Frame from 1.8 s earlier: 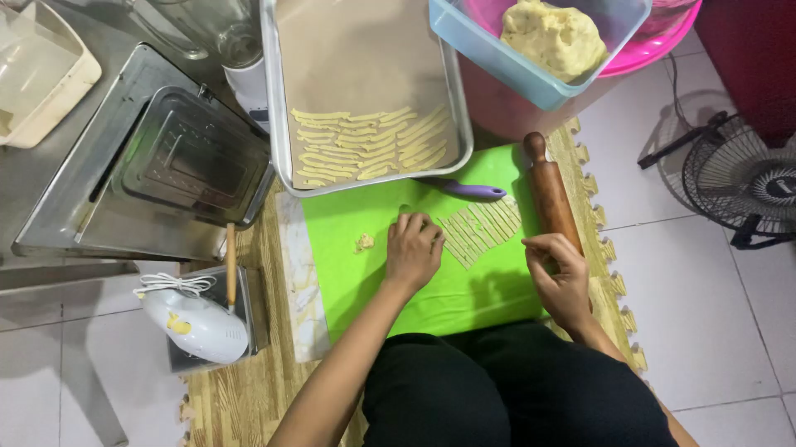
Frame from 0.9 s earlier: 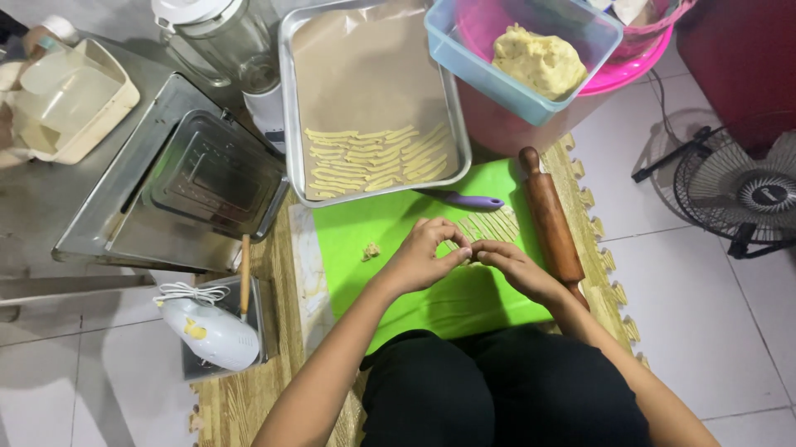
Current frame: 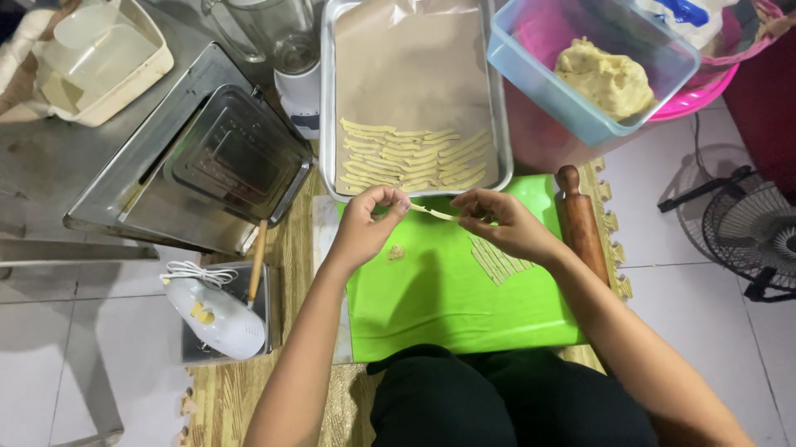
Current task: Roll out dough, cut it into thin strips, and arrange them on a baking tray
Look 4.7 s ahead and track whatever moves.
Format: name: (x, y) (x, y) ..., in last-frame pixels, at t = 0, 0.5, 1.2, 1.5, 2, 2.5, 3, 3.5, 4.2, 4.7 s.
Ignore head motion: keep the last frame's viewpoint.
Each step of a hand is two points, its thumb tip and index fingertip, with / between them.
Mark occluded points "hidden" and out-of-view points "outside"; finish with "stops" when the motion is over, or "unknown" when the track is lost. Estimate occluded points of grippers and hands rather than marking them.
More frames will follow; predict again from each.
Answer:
thin dough strip: (432, 212) (447, 160) (431, 115) (445, 131) (450, 130) (455, 135) (461, 139) hidden hidden hidden
left hand: (405, 206)/(408, 205) (388, 225)/(390, 224) (399, 252)/(399, 250) (399, 253)/(399, 250) (400, 252)/(400, 251) (400, 250)/(402, 248) (402, 250)/(402, 249) (401, 251)/(403, 252) (401, 250)/(404, 250) (411, 255)/(404, 258)
right hand: (462, 226)/(452, 206) (451, 175)/(437, 162) (425, 115)/(416, 110) (451, 123)/(442, 118) (462, 122)/(458, 113) (451, 130)/(442, 125) (467, 129)/(463, 124) (472, 134)/(471, 119) (468, 111)/(472, 107) (498, 215)/(490, 203)

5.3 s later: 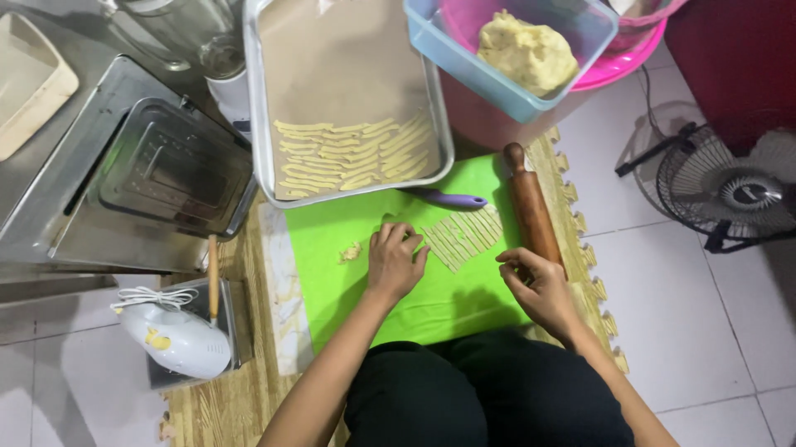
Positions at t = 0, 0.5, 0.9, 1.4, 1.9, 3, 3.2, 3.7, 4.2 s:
thin dough strip: (439, 255) (439, 254) (444, 252) (450, 249) (435, 241) (358, 258) hidden hidden hidden
left hand: (425, 248)/(421, 241) (426, 247)/(424, 246) (438, 241)/(438, 240) (435, 237)/(435, 231) (414, 228)/(424, 220) (367, 249)/(370, 239) (357, 271)/(359, 260) (374, 267)/(381, 259) (427, 237)/(428, 224)
right hand: (504, 273)/(497, 261) (510, 274)/(503, 264) (507, 276)/(500, 265) (462, 267)/(450, 246) (450, 266)/(443, 257) (419, 246)/(399, 209) (454, 235)/(439, 205) (519, 229)/(514, 204) (513, 237)/(511, 213)

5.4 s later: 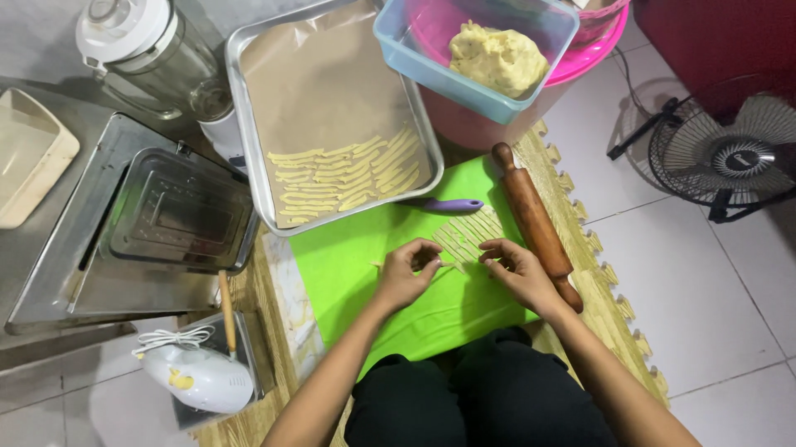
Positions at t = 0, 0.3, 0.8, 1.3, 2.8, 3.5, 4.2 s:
small lump of dough scraps: hidden (392, 281) (403, 278) (414, 276) (417, 283) stops
thin dough strip: (450, 264) (386, 262) hidden hidden hidden hidden hidden
left hand: (438, 264)/(440, 250) (392, 259)/(393, 244) (393, 274)/(399, 264) (422, 290)/(422, 268) (384, 273)/(396, 244) (412, 253)/(417, 233) (405, 257)/(415, 234)
right hand: (488, 265)/(480, 247) (486, 269)/(478, 252) (469, 271)/(462, 270) (444, 286)/(444, 281) (456, 250)/(435, 236) (462, 259)/(450, 232) (468, 269)/(456, 258)

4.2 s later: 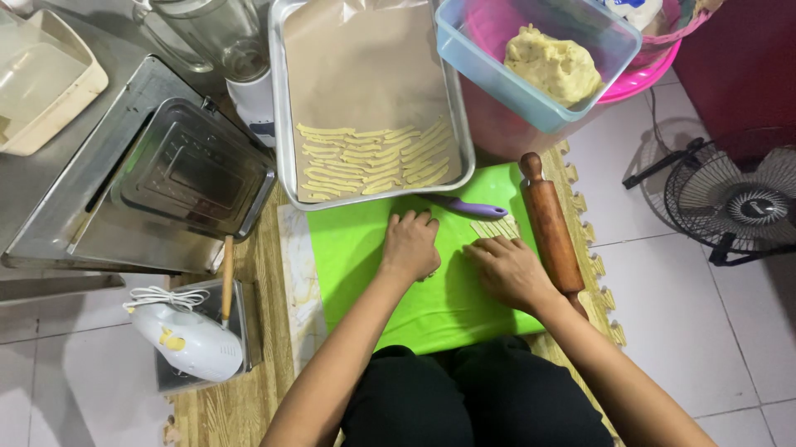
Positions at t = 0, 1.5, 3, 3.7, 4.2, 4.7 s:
purple-handled knife: (464, 207) (464, 207) (464, 207) (439, 212) stops
left hand: (420, 246)/(432, 225) (419, 250)/(431, 228) (396, 261)/(396, 260) (435, 278)/(434, 274) (431, 277)/(419, 252) (431, 278)/(417, 255)
right hand: (483, 266)/(473, 253) (502, 278)/(496, 264) (468, 244)/(462, 235) (457, 213)/(456, 205) (483, 231)/(479, 230) (480, 230)/(480, 223)

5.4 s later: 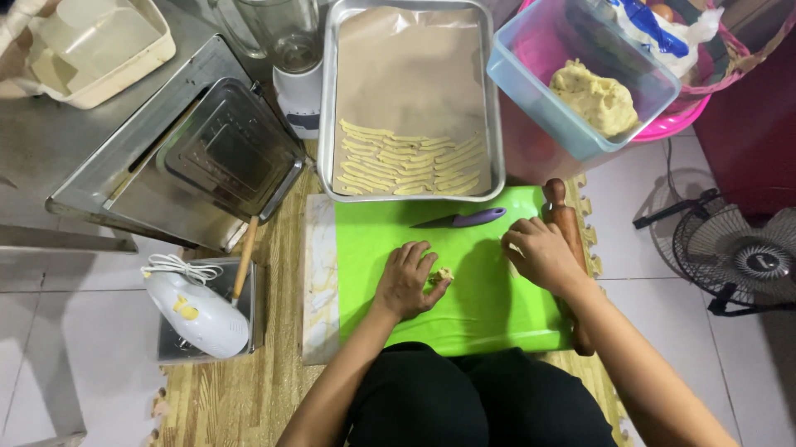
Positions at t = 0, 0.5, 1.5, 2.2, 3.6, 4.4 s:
thin dough strip: hidden (541, 251) (329, 94) (349, 92) (363, 119) (372, 123)
left hand: (446, 279)/(434, 256) (447, 276)/(433, 254) (309, 123)/(310, 95) (342, 113)/(342, 97) (343, 115)/(348, 109) (357, 161)/(366, 147)
right hand: (509, 254)/(508, 245) (541, 259)/(539, 255) (335, 85)/(343, 84) (362, 85)/(368, 85) (383, 120)/(391, 124) (602, 204)/(557, 195)

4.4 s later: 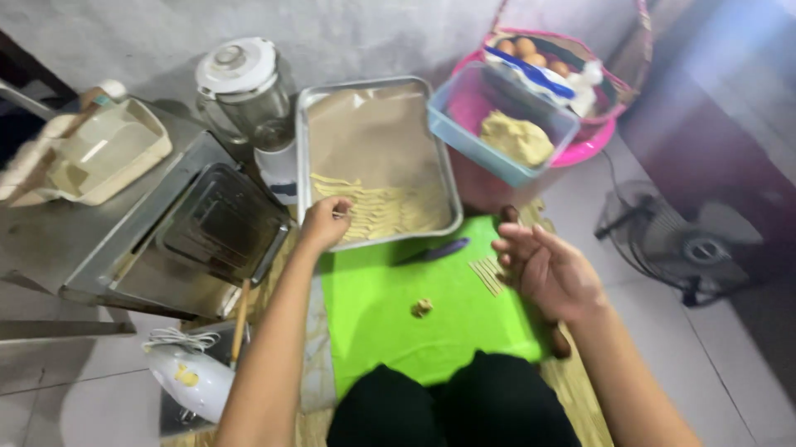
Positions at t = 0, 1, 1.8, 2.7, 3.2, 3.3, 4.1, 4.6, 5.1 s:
thin dough strip: hidden hidden (510, 273) (493, 257) (446, 243) (430, 235) (398, 192) stops
left hand: (345, 221)/(351, 209) (462, 270)/(462, 254) (458, 272)/(459, 256) (483, 281)/(482, 270) (429, 257)/(425, 250) (411, 247)/(411, 242) (384, 191)/(379, 198) stops
right hand: (538, 226)/(502, 224) (491, 270)/(488, 268) (518, 292)/(518, 282) (508, 253)/(515, 251) (460, 235)/(459, 229) (446, 227)/(448, 222) (411, 194)/(418, 190) stops

